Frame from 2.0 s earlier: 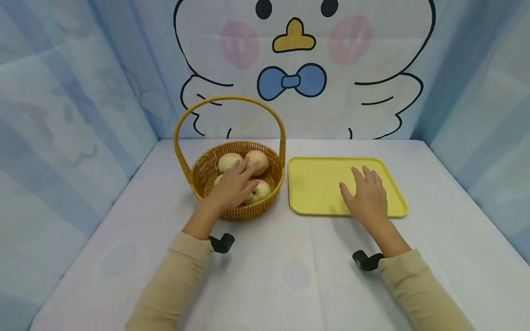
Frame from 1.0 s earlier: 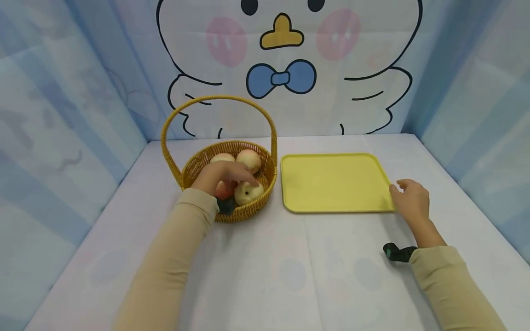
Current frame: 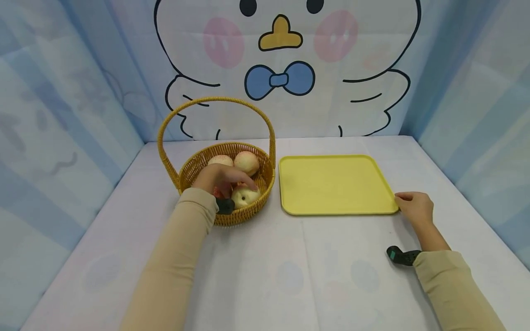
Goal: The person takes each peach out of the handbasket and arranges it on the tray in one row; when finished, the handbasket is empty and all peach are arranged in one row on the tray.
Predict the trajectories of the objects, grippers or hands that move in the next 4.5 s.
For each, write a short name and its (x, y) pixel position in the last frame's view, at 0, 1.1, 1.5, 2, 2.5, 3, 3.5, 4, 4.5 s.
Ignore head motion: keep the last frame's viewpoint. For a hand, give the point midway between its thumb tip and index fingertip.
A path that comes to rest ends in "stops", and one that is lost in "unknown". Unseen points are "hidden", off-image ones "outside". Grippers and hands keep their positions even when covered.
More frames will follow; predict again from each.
pink and cream peach: (246, 196) (259, 174) (289, 176) (309, 183) (310, 183) (309, 185) (308, 189) stops
left hand: (252, 190) (267, 165) (294, 168) (314, 180) (315, 181) (314, 183) (311, 188) (307, 193) (305, 192)

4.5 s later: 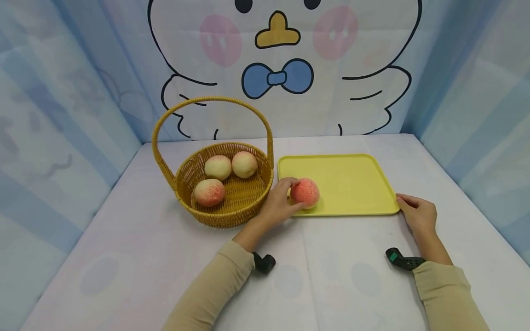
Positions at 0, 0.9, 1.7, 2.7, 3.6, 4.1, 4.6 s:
pink and cream peach: (305, 193) (327, 187) (346, 179) (356, 175) (368, 176) (374, 175) (376, 176)
left hand: (304, 192) (327, 186) (345, 179) (353, 174) (366, 176) (374, 179) (375, 179)

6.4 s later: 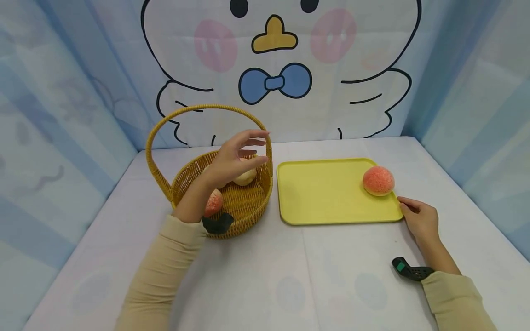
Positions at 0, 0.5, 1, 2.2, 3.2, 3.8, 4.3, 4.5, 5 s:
pink and cream peach: (244, 174) (244, 174) (244, 174) (246, 173) (250, 176) (253, 163) (264, 170) (277, 172) (307, 187)
left hand: (268, 148) (252, 141) (245, 145) (248, 166) (256, 172) (258, 162) (269, 169) (282, 173) (311, 190)

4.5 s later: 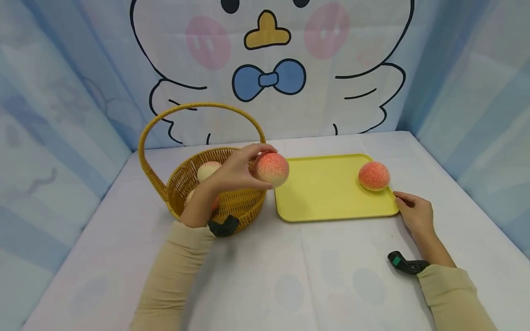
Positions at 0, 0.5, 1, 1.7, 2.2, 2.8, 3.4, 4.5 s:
pink and cream peach: (272, 169) (302, 184) (308, 192) (306, 201) (307, 202) (309, 199) (318, 193) (337, 184)
left hand: (277, 170) (306, 186) (313, 194) (312, 201) (312, 199) (311, 196) (321, 190) (339, 180)

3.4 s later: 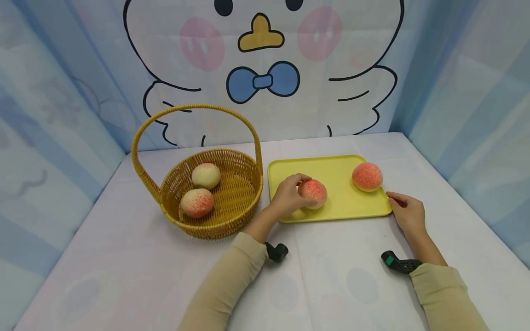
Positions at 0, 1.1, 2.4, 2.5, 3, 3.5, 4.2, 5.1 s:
pink and cream peach: (312, 194) (330, 184) (340, 178) stops
left hand: (315, 191) (333, 181) (342, 174) (342, 174) (343, 172) (328, 171) (286, 174) (211, 199)

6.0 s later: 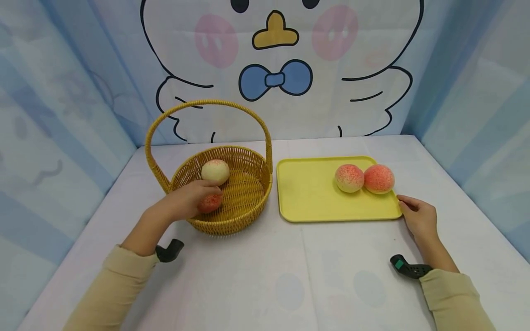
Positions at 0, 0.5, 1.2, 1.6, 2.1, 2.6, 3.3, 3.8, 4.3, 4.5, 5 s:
pink and cream peach: (208, 200) (208, 200) (208, 199) (212, 195) (224, 192) (244, 186) (291, 180) (299, 186) (302, 193) (304, 197) (302, 200)
left hand: (213, 201) (216, 198) (217, 198) (222, 196) (232, 194) (251, 188) (295, 183) (303, 188) (307, 193) (309, 196) (308, 198)

